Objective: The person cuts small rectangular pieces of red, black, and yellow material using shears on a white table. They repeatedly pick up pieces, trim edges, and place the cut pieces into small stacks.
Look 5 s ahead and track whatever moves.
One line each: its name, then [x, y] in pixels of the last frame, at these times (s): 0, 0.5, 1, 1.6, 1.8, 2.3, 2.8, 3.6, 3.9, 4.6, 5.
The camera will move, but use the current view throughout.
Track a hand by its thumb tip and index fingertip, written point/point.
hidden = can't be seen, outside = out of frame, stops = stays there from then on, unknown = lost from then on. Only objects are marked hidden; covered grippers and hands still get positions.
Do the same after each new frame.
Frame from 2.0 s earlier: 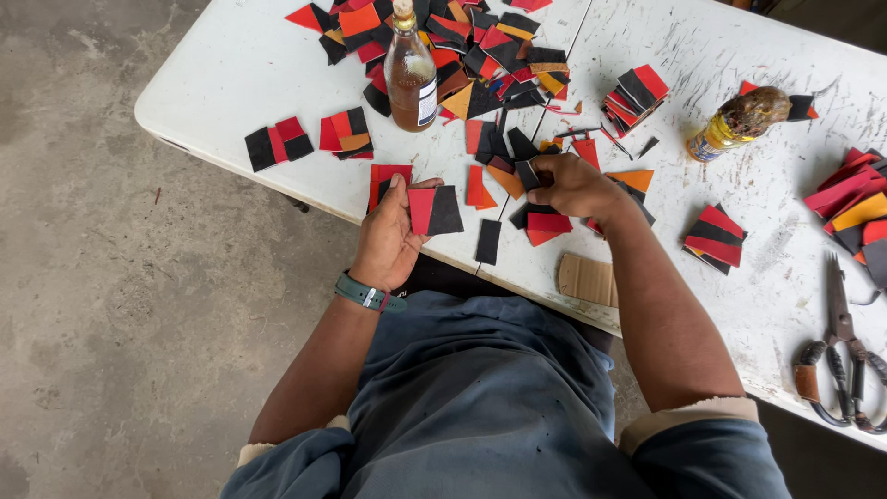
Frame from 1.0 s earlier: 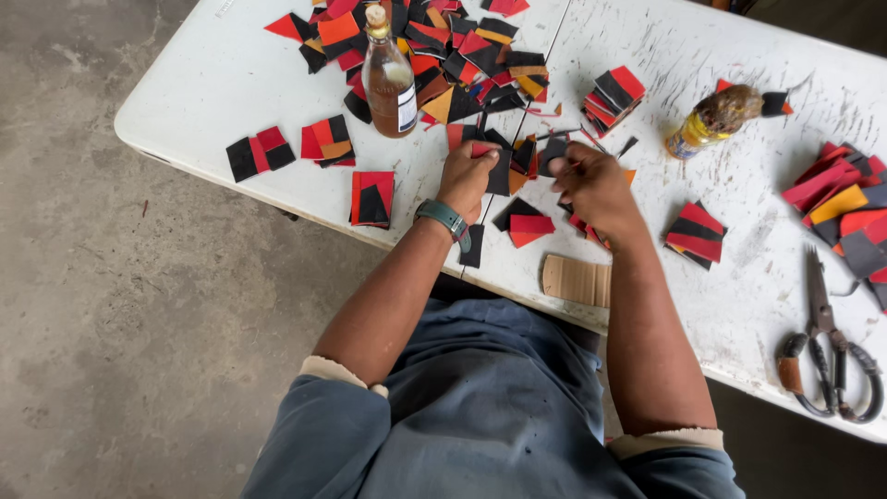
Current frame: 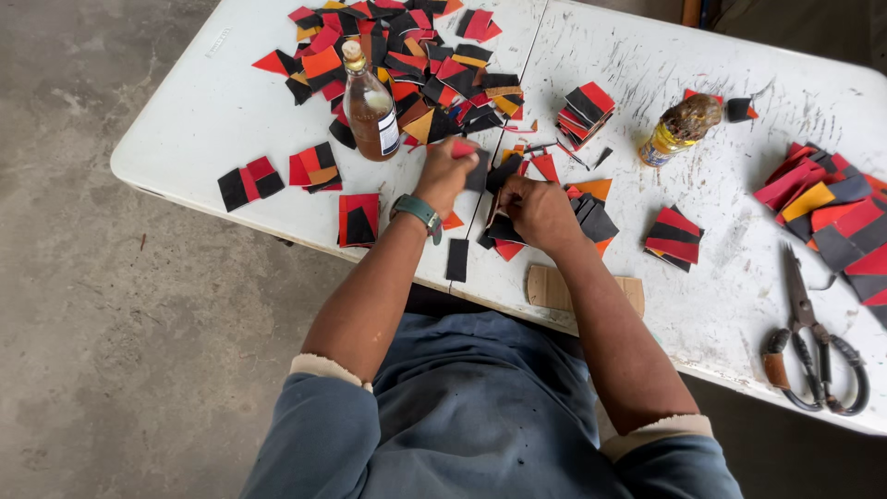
red and black leather patch: [470, 162] [450, 169] [499, 223] [515, 258] [515, 258] [513, 258] [513, 258] [526, 263] [531, 261] [530, 252] [525, 253]
orange leather piece: [498, 189] [508, 186] [574, 252] [570, 267] [568, 266] [566, 267] [565, 267] [581, 278] [582, 276] [583, 267] [586, 265]
left hand: [483, 149]/[483, 139] [455, 156]/[457, 148] [505, 219]/[518, 209] [519, 254]/[537, 241] [519, 254]/[535, 240] [517, 253]/[533, 240] [526, 258]/[535, 238] [545, 254]/[550, 242] [548, 249]/[550, 238] [553, 243]/[554, 229] [543, 263]/[536, 229]
right hand: [506, 206]/[502, 200] [506, 200]/[508, 185] [560, 257]/[565, 244] [551, 269]/[550, 264] [549, 268]/[549, 265] [549, 271]/[550, 265] [548, 270]/[550, 259] [564, 261]/[567, 255] [566, 259]/[568, 252] [557, 256]/[569, 242] [559, 268]/[576, 246]

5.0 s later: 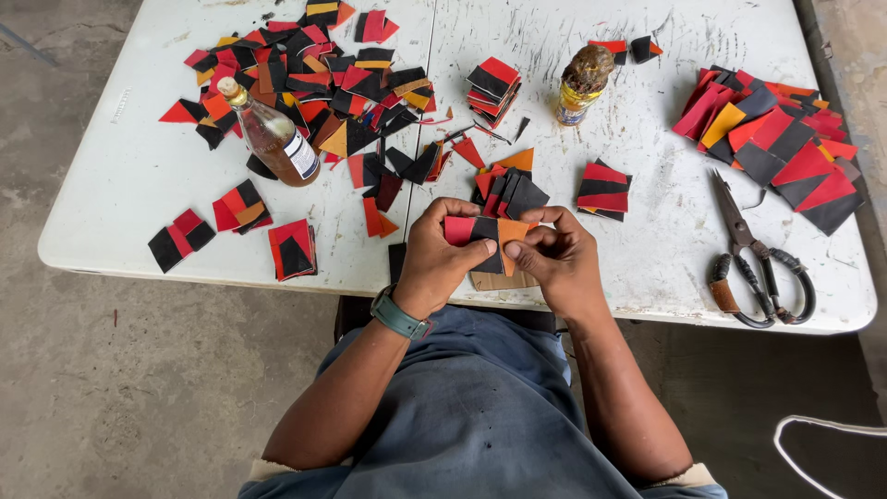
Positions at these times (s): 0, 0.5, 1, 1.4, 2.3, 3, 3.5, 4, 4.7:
red and black leather patch: [473, 238] [469, 230] [475, 227] [445, 222] [453, 217] [445, 225] [439, 230] [470, 233] [478, 236]
orange leather piece: [511, 240] [509, 230] [514, 225] [477, 218] hidden hidden [467, 223] [503, 229] [512, 231]
cardboard template: [510, 280] [510, 280] [510, 280] [527, 266] [506, 256] [503, 255] [535, 264] [537, 270] [539, 271]
left hand: [492, 244]/[478, 213] [491, 257]/[477, 208] [494, 249]/[474, 208] [453, 229]/[456, 207] [430, 209]/[481, 223] [448, 228]/[471, 223] [416, 213]/[435, 202] [478, 229]/[477, 207] [485, 227]/[485, 209]
right hand: [509, 245]/[521, 219] [511, 253]/[521, 221] [511, 250]/[524, 230] [531, 265]/[556, 227] [525, 252]/[539, 241] [523, 251]/[540, 233] [556, 260]/[568, 248] [561, 266]/[571, 258] [584, 243]/[602, 224]

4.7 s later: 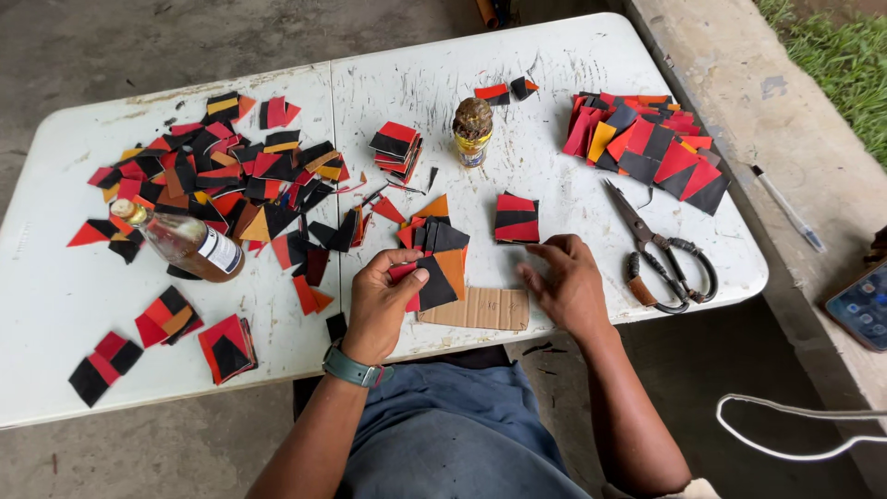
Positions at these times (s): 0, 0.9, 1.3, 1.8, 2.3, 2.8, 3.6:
red and black leather patch: [421, 283] [420, 301] [416, 335] [419, 347] [423, 358] [438, 357] [434, 358]
orange leather piece: [452, 270] [453, 295] [447, 342] [465, 391] [447, 373] stops
cardboard template: [474, 308] [474, 308] [457, 301] [457, 290] [454, 322] stops
red and black striped leather patch: [517, 218] [535, 199] [498, 307] [496, 302] [491, 317] stops
left hand: [425, 273]/[422, 255] [426, 292]/[425, 279] [422, 329]/[425, 297] [455, 365]/[477, 304] [440, 340]/[424, 295] [454, 341]/[443, 303] [452, 347]/[443, 307]
right hand: [521, 266]/[533, 244] [565, 201]/[565, 207] [518, 291]/[526, 291] [517, 305]/[530, 289] [506, 315]/[498, 281] [512, 312]/[509, 286] [511, 319]/[508, 294]

